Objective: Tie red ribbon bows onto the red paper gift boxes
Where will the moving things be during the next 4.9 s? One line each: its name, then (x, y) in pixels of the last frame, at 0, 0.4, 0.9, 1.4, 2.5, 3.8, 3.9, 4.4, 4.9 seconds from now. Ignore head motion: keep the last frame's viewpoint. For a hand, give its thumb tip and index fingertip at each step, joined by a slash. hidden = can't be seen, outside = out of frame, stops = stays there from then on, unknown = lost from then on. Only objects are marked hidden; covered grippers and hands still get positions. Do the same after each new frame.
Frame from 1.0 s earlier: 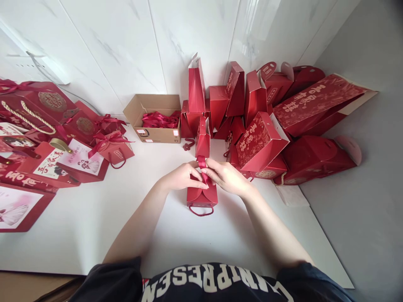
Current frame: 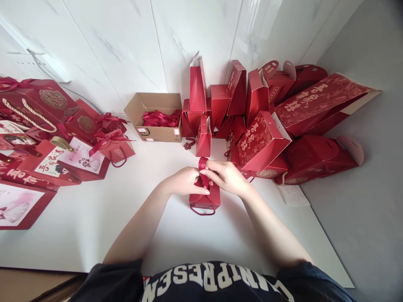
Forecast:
left hand: (210, 194)/(208, 189) (209, 193)/(211, 189) (210, 191)/(207, 190) (213, 175)/(207, 190) (210, 178)/(201, 186) (211, 181)/(206, 183) (212, 186)/(206, 184) (213, 177)/(206, 181) (212, 175)/(205, 179)
right hand: (204, 172)/(208, 178) (205, 172)/(209, 179) (205, 171)/(208, 176) (211, 165)/(212, 175) (216, 180)/(213, 180) (210, 184)/(210, 186) (211, 184)/(211, 186) (212, 180)/(210, 182) (214, 176)/(220, 175)

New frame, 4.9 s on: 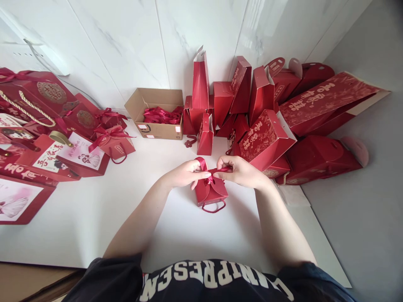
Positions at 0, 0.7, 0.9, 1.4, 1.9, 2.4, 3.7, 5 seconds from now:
small red gift box with cord handle: (210, 188) (205, 182) (201, 181) (204, 182) (204, 182) (202, 183) (204, 186) (201, 183)
red satin ribbon: (210, 173) (199, 168) (197, 166) (204, 171) (202, 172) (198, 167) (204, 177) (204, 180)
left hand: (213, 174)/(206, 177) (210, 166)/(201, 170) (207, 166)/(199, 168) (207, 171)/(200, 174) (206, 170)/(200, 173) (208, 174)/(202, 173) (205, 177)/(203, 175) (201, 175)/(200, 175)
right hand: (216, 175)/(222, 174) (213, 183)/(215, 191) (216, 181)/(215, 186) (215, 167)/(210, 166) (208, 172)/(210, 173) (210, 183)/(207, 190) (210, 177)/(203, 173) (212, 176)/(207, 175)

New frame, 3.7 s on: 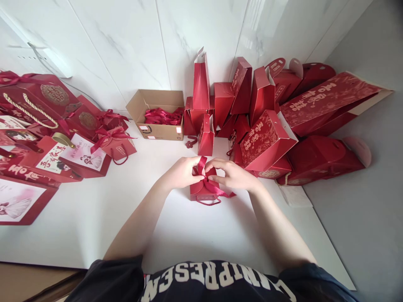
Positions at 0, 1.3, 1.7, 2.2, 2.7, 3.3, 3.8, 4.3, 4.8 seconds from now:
left hand: (206, 178)/(204, 175) (202, 175)/(202, 176) (202, 176)/(202, 176) (202, 178)/(202, 178) (201, 177)/(202, 178) (201, 176)/(200, 176) (200, 176)/(200, 176) (201, 180)/(200, 181) (200, 187)/(199, 185)
right hand: (211, 177)/(204, 173) (213, 177)/(209, 175) (214, 176)/(210, 174) (220, 165)/(217, 166) (223, 160)/(218, 159) (221, 164)/(214, 162) (211, 173)/(206, 175) (210, 175)/(208, 172) (210, 177)/(209, 174)

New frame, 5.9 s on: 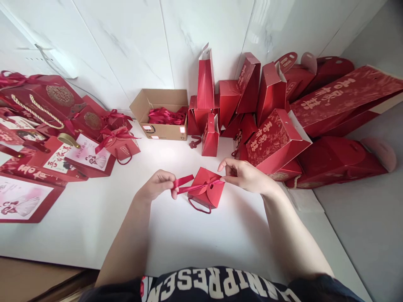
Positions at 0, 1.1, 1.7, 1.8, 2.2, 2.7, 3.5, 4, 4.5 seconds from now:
left hand: (171, 180)/(175, 192) (198, 182)/(189, 191) (194, 179)/(185, 188) (194, 179)/(185, 189) (192, 183)/(186, 192) (190, 182)/(186, 189) (187, 177)/(182, 186) (193, 180)/(187, 189) (196, 184)/(197, 187)
right hand: (223, 179)/(221, 174) (212, 181)/(215, 188) (212, 180)/(224, 188) (213, 179)/(225, 187) (214, 179)/(225, 186) (212, 175)/(218, 183) (215, 179)/(225, 188) (213, 175)/(226, 184) (211, 180)/(210, 184)

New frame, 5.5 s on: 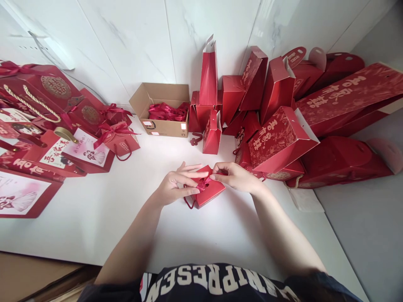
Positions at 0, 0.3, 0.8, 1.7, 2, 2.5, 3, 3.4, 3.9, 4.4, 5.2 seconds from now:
left hand: (199, 190)/(202, 191) (201, 179)/(202, 181) (199, 174)/(198, 181) (197, 190)/(201, 182) (195, 188)/(202, 186) (192, 180)/(184, 183) (192, 183)/(173, 191) (194, 188)/(187, 197) (193, 187)/(188, 194) (191, 189)/(189, 199) (202, 177)/(205, 179)
right hand: (211, 178)/(217, 180) (211, 178)/(217, 180) (211, 177)/(217, 180) (212, 177)/(216, 180) (214, 182)/(215, 182) (217, 183)/(215, 182) (218, 180)/(217, 181) (214, 180)/(229, 186) (216, 182)/(224, 187) (215, 182)/(226, 186) (213, 183)/(222, 185)

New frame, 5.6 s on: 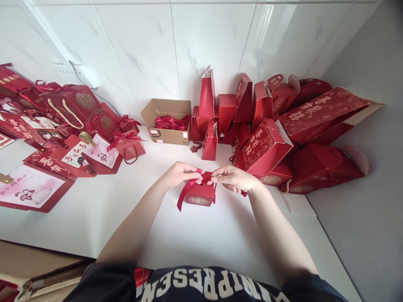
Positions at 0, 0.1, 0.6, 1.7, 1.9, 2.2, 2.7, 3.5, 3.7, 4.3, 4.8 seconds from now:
small red gift box with cord handle: (200, 190) (202, 185) (204, 178) stops
red satin ribbon: (203, 179) (205, 174) (207, 167) (207, 167) (207, 168) stops
left hand: (202, 174)/(203, 175) (203, 170)/(205, 168) (205, 170)/(209, 167) (207, 171)/(209, 168) (207, 174)/(210, 170) (207, 175)/(211, 172) (206, 176)/(209, 173) (209, 169)/(206, 177) (209, 169)/(207, 176) (210, 166)/(204, 170) (205, 174)/(204, 171)
right hand: (212, 179)/(209, 184) (213, 171)/(209, 177) (211, 167)/(208, 172) (212, 166)/(205, 167) (211, 167)/(203, 169) (210, 167)/(203, 171) (208, 169)/(202, 170) (212, 168)/(209, 170) (212, 167)/(208, 171) (209, 169)/(208, 167) (216, 172)/(214, 169)

